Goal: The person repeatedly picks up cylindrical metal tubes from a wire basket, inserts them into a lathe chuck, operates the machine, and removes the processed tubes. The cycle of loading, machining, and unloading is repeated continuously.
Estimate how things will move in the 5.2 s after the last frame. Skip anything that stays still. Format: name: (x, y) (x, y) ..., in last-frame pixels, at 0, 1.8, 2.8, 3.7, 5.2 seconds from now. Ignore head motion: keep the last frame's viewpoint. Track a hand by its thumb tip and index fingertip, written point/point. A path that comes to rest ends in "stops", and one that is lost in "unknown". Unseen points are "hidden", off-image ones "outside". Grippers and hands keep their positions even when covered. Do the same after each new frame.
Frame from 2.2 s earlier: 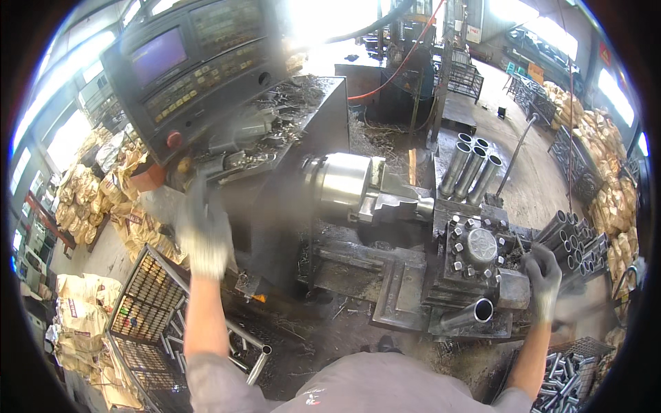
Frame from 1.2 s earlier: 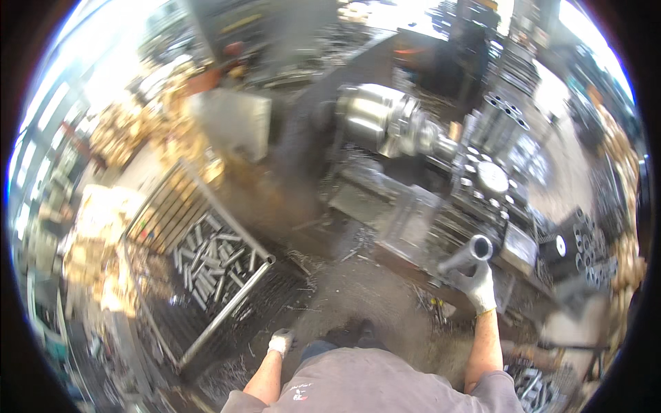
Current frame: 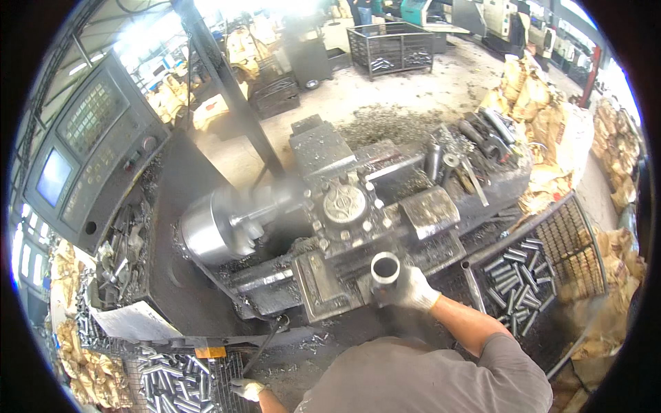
steel tube: (385, 277) (380, 274) (380, 274) (380, 274) (246, 231)
steel tube: (294, 198) (294, 198) (320, 148) (325, 297) hidden
split metal sleeve half: hidden (259, 209) (299, 165) (320, 304) (244, 231)
split metal sleeve half: hidden hidden (328, 145) (333, 298) (254, 219)
left hand: (230, 376)/(232, 382) (228, 238)/(207, 219) (227, 237)/(207, 204) (322, 289)/(322, 279) (224, 274)/(233, 237)
right hand: (379, 293)/(382, 267) (306, 189)/(305, 178) (318, 203)/(325, 146) (335, 326)/(347, 320) (262, 260)/(268, 226)

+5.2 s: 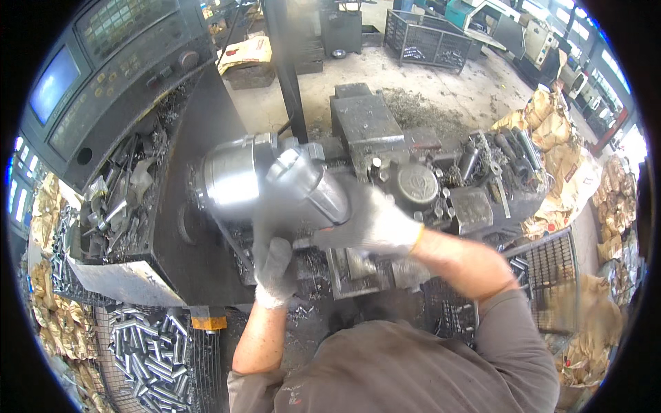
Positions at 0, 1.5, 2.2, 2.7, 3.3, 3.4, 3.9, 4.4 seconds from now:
steel tube: (315, 191) (328, 165) (328, 165) hidden hidden hidden hidden hidden
split metal sleeve half: (302, 190) (296, 177) hidden hidden hidden hidden hidden hidden
left hand: (274, 241)/(280, 194) (188, 295)/(165, 286) (309, 287)/(298, 278) outside outside outside outside outside/(434, 405)
right hand: (320, 230)/(324, 189) (406, 241)/(398, 231) (367, 309)/(361, 299) outside outside outside unknown

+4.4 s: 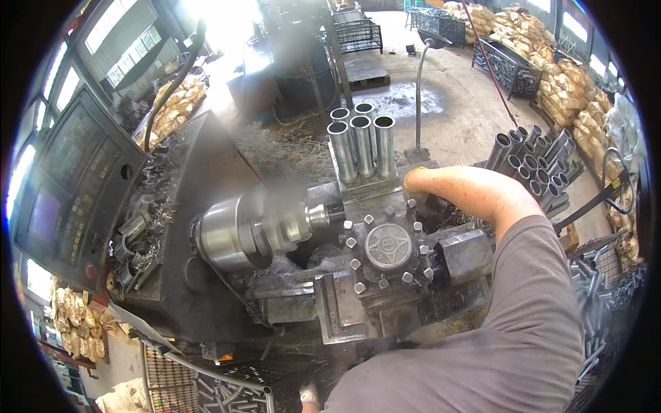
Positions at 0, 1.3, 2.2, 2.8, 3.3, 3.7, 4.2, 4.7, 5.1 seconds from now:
steel tube: (326, 215) (314, 191) (385, 327) (395, 324) stops
steel tube: (384, 147) (384, 147) (384, 147) (372, 151) (238, 291) (296, 342) (287, 292) (320, 216) (320, 220)
split metal sleeve half: (313, 220) (339, 190) (319, 333) (318, 338) (305, 335) (296, 332) (296, 293) hidden hidden
split metal sleeve half: hidden (335, 177) (342, 322) (342, 322) (342, 322) (343, 305) (284, 280) hidden hidden
left hand: (315, 376)/(310, 376) (242, 242)/(216, 222) (294, 318)/(319, 317) (291, 328)/(312, 310) (282, 298)/(236, 266) (261, 314)/(291, 313) (260, 246)/(251, 217) (264, 242)/(249, 227) (233, 361)/(244, 356)
right hand: (414, 207)/(408, 205) (360, 211)/(361, 183) (378, 337)/(377, 321) (376, 142)/(379, 127) (269, 296)/(250, 265) (341, 320)/(348, 307) (301, 320)/(295, 268) (336, 236)/(330, 213) (337, 234)/(343, 222)

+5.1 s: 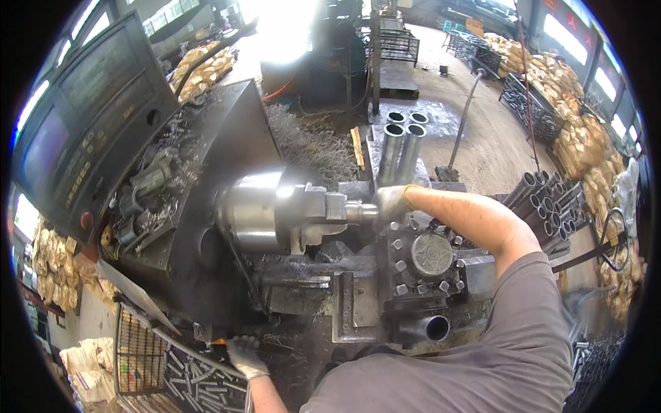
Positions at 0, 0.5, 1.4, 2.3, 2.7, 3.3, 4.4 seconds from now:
steel tube: (424, 329) (424, 329) (424, 329) (319, 411) outside hidden hidden
left hand: (226, 337)/(238, 333) (206, 338)/(215, 342) (126, 225)/(104, 208) outside outside outside outside
right hand: (376, 231)/(381, 220) (359, 225)/(362, 212) (472, 323)/(476, 311) (328, 408)/(327, 401) outside unknown

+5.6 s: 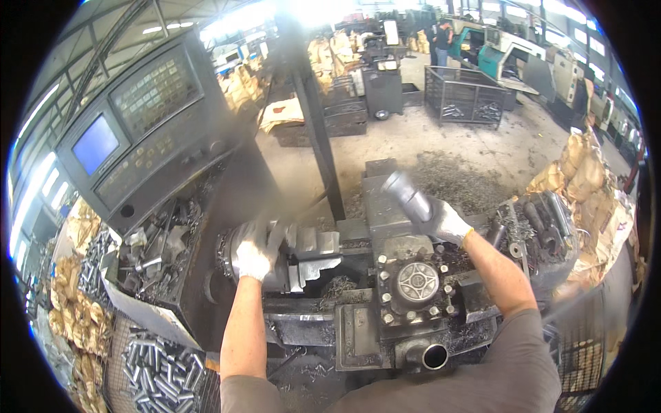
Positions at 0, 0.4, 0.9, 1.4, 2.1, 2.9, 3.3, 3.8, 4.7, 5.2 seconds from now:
steel tube: (411, 199) (338, 294) (379, 359) hidden hidden hidden hidden hidden hidden hidden
steel tube: (427, 356) (427, 356) (427, 356) (429, 349) (314, 353) (359, 244) (353, 245) (352, 241) (352, 241) hidden
split metal sleeve half: (408, 206) (328, 287) (343, 359) (337, 366) (302, 349) (334, 251) (325, 251) (325, 251) hidden hidden
split metal sleeve half: (417, 199) (338, 267) (348, 322) (348, 322) (343, 330) hidden hidden hidden hidden hidden
left hand: (275, 231)/(263, 213) (322, 320)/(305, 276) (337, 343)/(355, 337) (320, 342)/(346, 350) (279, 327)/(309, 323) (295, 280)/(288, 249) (230, 376)/(242, 375) (223, 371)/(227, 369) (237, 217)/(213, 191) outside
right hand: (408, 229)/(413, 204) (370, 308)/(371, 260) (390, 385)/(397, 375) (426, 356)/(440, 342) (338, 348)/(348, 333) (378, 260)/(375, 245) (368, 261)/(375, 248) (363, 246)/(357, 222) (378, 381)/(374, 369) outside

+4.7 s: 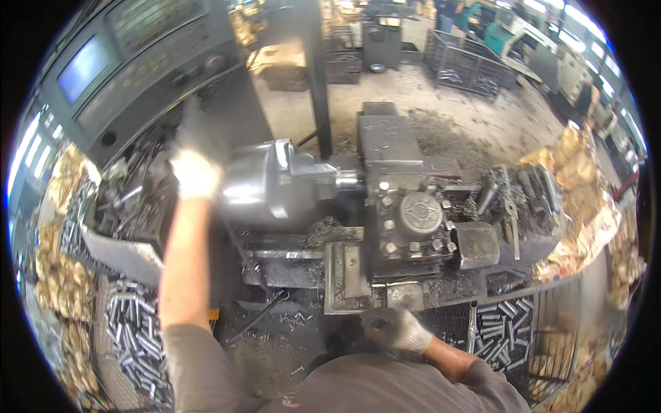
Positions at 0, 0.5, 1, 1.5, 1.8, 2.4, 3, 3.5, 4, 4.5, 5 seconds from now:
steel tube: hidden hidden hidden hidden hidden (165, 331) outside outside outside hidden hidden
steel tube: hidden hidden hidden hidden hidden hidden (164, 345) outside hidden hidden hidden
left hand: (229, 138)/(205, 109) outside outside outside outside (176, 382)/(176, 386) outside outside outside unknown
right hand: (369, 330)/(365, 316) (285, 390)/(278, 383) outside outside (179, 355)/(175, 347) (171, 338)/(173, 331) (168, 334)/(167, 330) outside unknown

